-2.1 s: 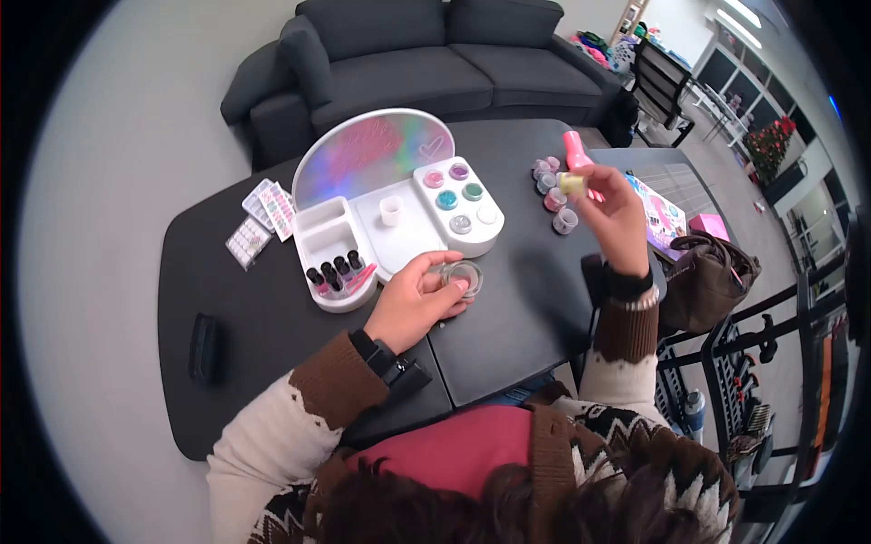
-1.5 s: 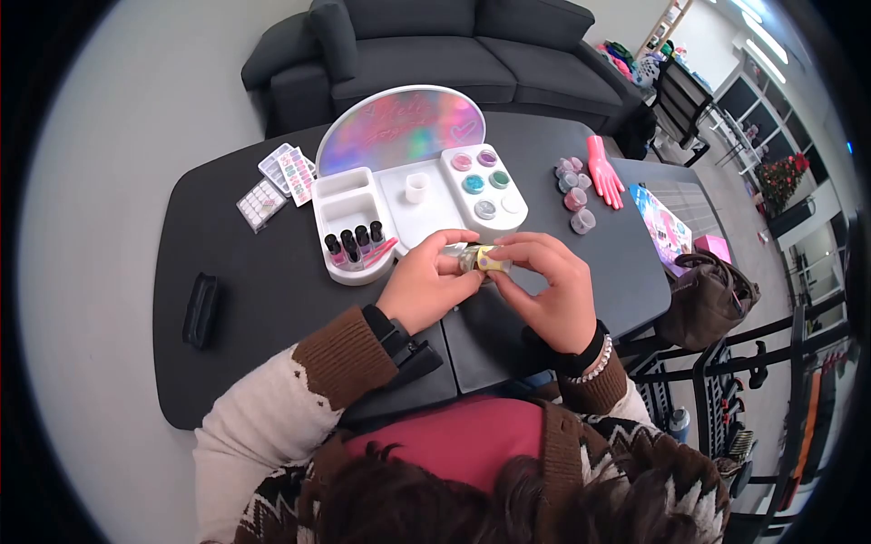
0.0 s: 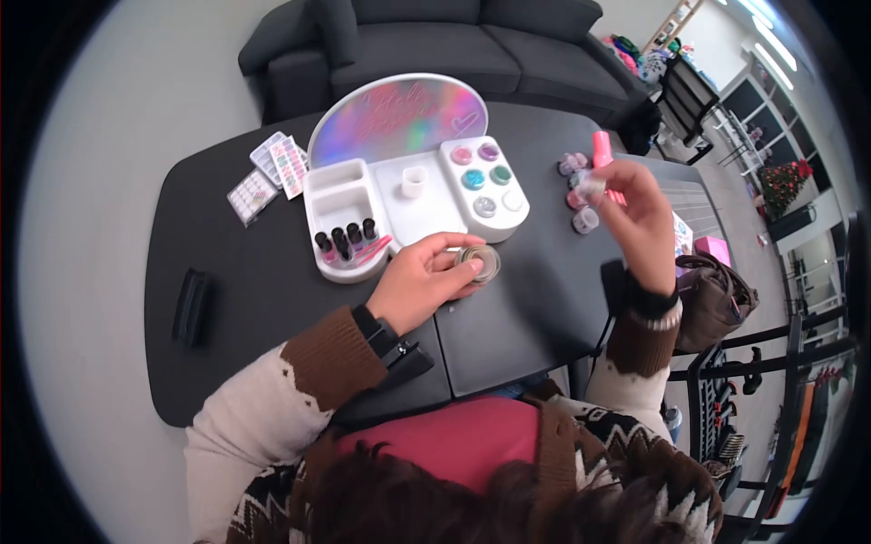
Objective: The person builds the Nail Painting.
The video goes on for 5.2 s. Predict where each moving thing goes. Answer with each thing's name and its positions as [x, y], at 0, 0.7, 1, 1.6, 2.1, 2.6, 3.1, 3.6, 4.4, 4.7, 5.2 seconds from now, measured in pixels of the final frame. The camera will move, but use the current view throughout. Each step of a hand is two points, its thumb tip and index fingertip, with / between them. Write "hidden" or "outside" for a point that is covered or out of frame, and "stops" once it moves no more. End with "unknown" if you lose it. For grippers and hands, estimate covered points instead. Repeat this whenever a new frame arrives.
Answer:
green patterned nail foil roll: [478, 264] [455, 261] [462, 263] [473, 261] [471, 257] [456, 260] [454, 262] [453, 270] [451, 234] [330, 181] [341, 212]
pale lilac nail foil roll: [591, 186] [485, 266] [492, 266] hidden hidden hidden hidden hidden hidden hidden hidden
light pink nail foil roll: [580, 160] [580, 160] [580, 160] [580, 155] [575, 155] [485, 263] [481, 265] [474, 272] hidden hidden hidden
left hand: [472, 260]/[480, 243] [468, 268]/[473, 240] [471, 268]/[476, 244] [470, 263]/[475, 240] [464, 260]/[471, 237] [465, 263]/[470, 240] [462, 270]/[467, 239] [463, 275]/[466, 248] [457, 245]/[447, 196] [326, 189]/[325, 162] [323, 218]/[341, 186]
right hand: [594, 196]/[594, 169] [490, 277]/[492, 261] [489, 281]/[486, 233] [591, 165]/[573, 152] [581, 156]/[578, 142] [495, 274]/[494, 257] [485, 277]/[485, 263] [477, 285]/[482, 280] [491, 275]/[503, 252] [523, 268]/[532, 244] [556, 253]/[560, 231]

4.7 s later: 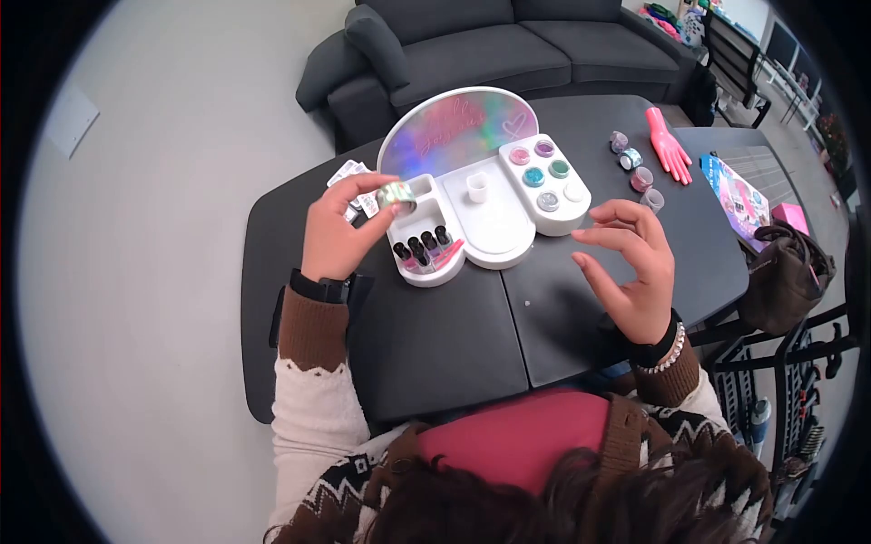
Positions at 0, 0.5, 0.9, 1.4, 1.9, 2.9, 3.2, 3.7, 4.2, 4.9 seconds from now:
green patterned nail foil roll: [396, 197] [412, 224] stops
white and pink patterned nail foil roll: [652, 200] [652, 200] [652, 200] [640, 200] [518, 269] [515, 252] [515, 251] [515, 252] [507, 260] [509, 260]
coral pink nail foil roll: [641, 178] [641, 178] [641, 178] [641, 178] [641, 178] [641, 178] [641, 178] [603, 202] [522, 263] [514, 268]
left hand: [395, 205]/[389, 182] [398, 231]/[409, 200] [385, 230]/[419, 215] [459, 226]/[480, 210] [512, 262]/[517, 253] [509, 261]/[514, 236] [503, 252]/[507, 228] stops
right hand: [580, 254]/[583, 229] [614, 236]/[612, 214] [647, 210]/[650, 184] [648, 212]/[653, 203] [537, 288]/[540, 275] [545, 281]/[542, 266] [641, 162]/[647, 136] [601, 209]/[596, 184] [531, 278]/[521, 256] [527, 281]/[527, 263]

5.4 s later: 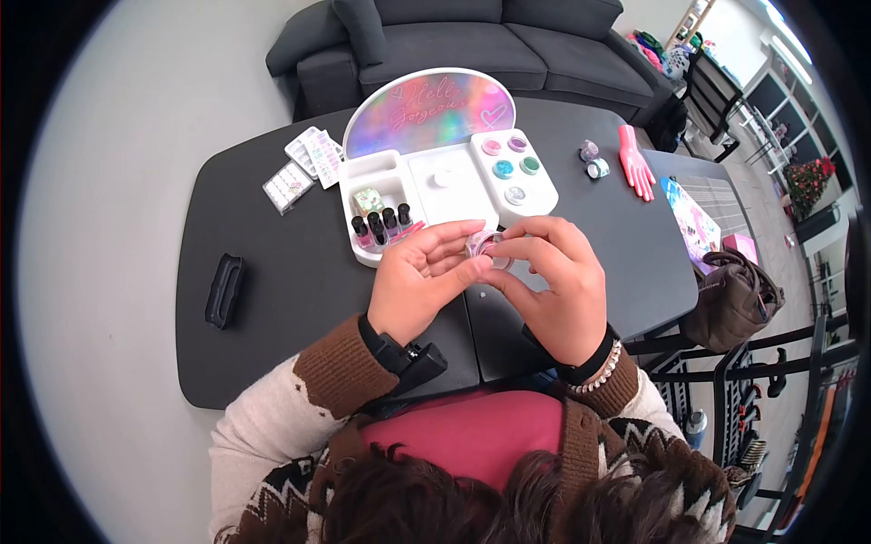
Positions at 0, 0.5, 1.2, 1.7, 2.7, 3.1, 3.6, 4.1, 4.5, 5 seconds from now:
white and pink patterned nail foil roll: [486, 249] [483, 253] [493, 258] [470, 248] [471, 231] [471, 232] [466, 229] [468, 232] [471, 235] [478, 243]
coral pink nail foil roll: [490, 253] [484, 264] [496, 267] [471, 257] hidden hidden hidden hidden hidden hidden
blue and silver nail foil roll: [597, 169] [597, 169] [597, 169] [597, 169] [595, 168] [556, 170] [485, 235] [481, 234] [478, 242] [481, 244]
left hand: [482, 257]/[482, 221] [475, 257]/[467, 209] [484, 284]/[473, 192] [446, 242]/[398, 155] [454, 232]/[450, 212] [453, 232]/[448, 215] [456, 238]/[445, 220] [459, 241]/[444, 223] [457, 242]/[445, 222] [465, 246]/[456, 226]
right hand: [492, 272]/[505, 247] [490, 268]/[509, 225] [508, 249]/[535, 209] [488, 257]/[514, 211] [600, 157]/[608, 145] [568, 174]/[560, 152] [485, 257]/[485, 223] [495, 255]/[485, 237] [497, 261]/[492, 241] [510, 246]/[515, 196]

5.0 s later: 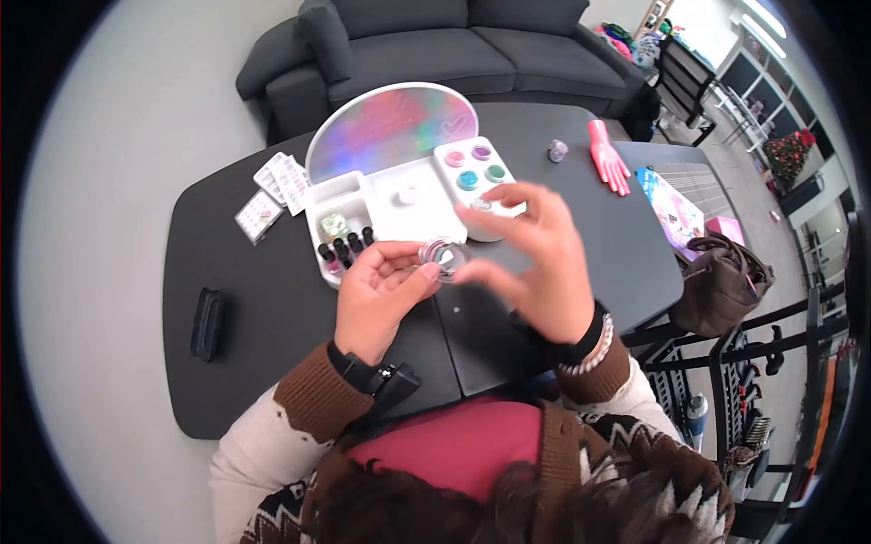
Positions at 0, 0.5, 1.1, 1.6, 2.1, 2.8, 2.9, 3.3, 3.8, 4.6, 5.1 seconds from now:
white and pink patterned nail foil roll: [442, 260] [442, 257] [436, 255] [430, 264] [431, 269] [429, 262] [427, 261] [404, 248] [402, 240] stops
purple nail foil roll: [557, 151] [548, 156] [447, 259] [439, 266] [436, 274] [434, 274] [435, 276] [412, 257] [411, 246] [410, 243] hidden
left hand: [428, 265]/[420, 244] [419, 256]/[416, 242] [429, 264]/[417, 241] [424, 267]/[412, 248] [423, 266]/[415, 251] [423, 266]/[411, 247] [425, 268]/[409, 246] [394, 253]/[389, 235] [397, 255]/[382, 232] [396, 252]/[382, 220] [401, 251]/[380, 214]
right hand: [471, 262]/[470, 211] [550, 149]/[546, 134] [457, 272]/[451, 255] [449, 278]/[446, 265] [446, 293]/[445, 281] [448, 286]/[441, 276] [448, 287]/[441, 273] [429, 276]/[424, 251] [450, 266]/[420, 246] [432, 261]/[426, 241] [424, 252]/[425, 237]

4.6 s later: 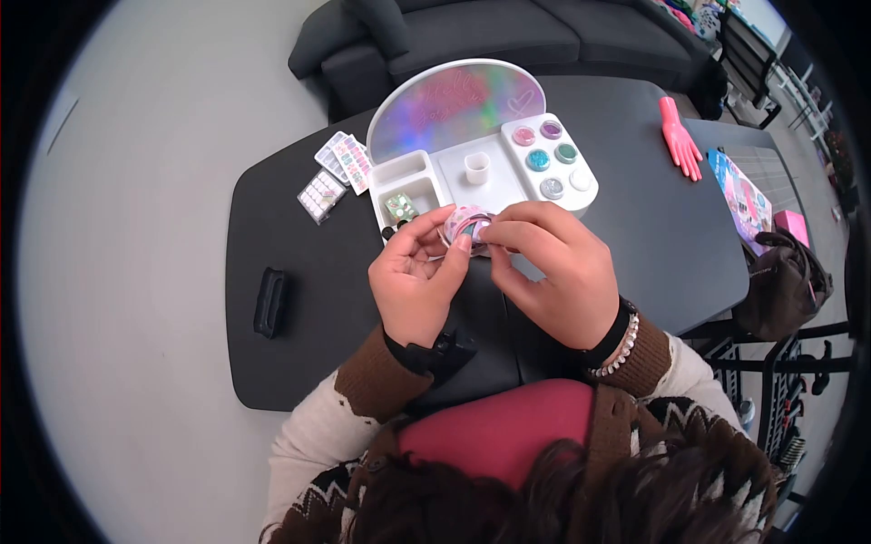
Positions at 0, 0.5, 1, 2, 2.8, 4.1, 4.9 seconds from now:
white and pink patterned nail foil roll: [467, 228] [467, 225] [474, 224] [412, 194] [370, 180] [368, 179] [375, 199]
left hand: [463, 238]/[449, 204] [469, 237]/[447, 198] [475, 244]/[451, 204] [382, 208]/[402, 184] [379, 195]/[363, 169] [382, 201]/[359, 167] [374, 214]/[365, 199]
right hand: [501, 251]/[495, 231] [492, 242]/[494, 227] [501, 240]/[502, 226] [445, 206]/[429, 162] [386, 196]/[387, 176] [393, 186]/[377, 154] [393, 197]/[387, 180]

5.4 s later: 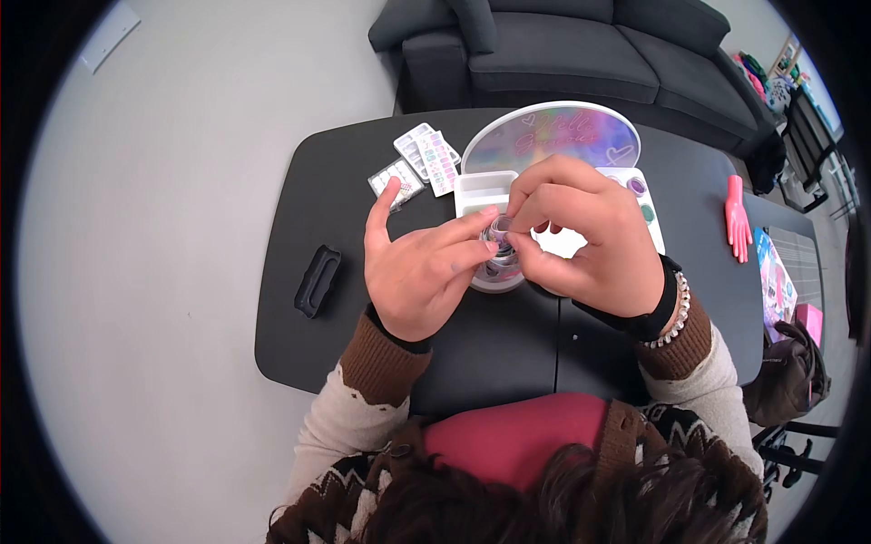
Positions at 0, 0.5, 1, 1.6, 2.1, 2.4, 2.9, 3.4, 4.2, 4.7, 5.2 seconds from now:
white and pink patterned nail foil roll: [499, 241] [496, 226] [502, 218] [506, 219] [508, 218] [507, 225] stops
bunch of nail sticker sheets and nail tray: [429, 155] [429, 155] [429, 155] [429, 155] [429, 155] [429, 155] [429, 155] [428, 151] [511, 149] [494, 163] [494, 167]
left hand: [483, 244]/[488, 237] [478, 237]/[472, 208] [464, 228]/[459, 211] [428, 190]/[422, 175] [480, 231]/[474, 208] [481, 230]/[487, 208] [402, 140]/[386, 122] [424, 185]/[405, 110] [476, 207]/[503, 92] [399, 212]/[382, 153] [407, 202]/[382, 155]
right hand: [522, 237]/[529, 228] [511, 251]/[490, 202] [516, 225]/[519, 203] [515, 229]/[514, 220] [531, 219]/[527, 220] [524, 219]/[517, 214] [628, 155]/[623, 128] [645, 145]/[638, 121] [506, 156]/[498, 102] [505, 156]/[499, 122] [508, 154]/[505, 130]

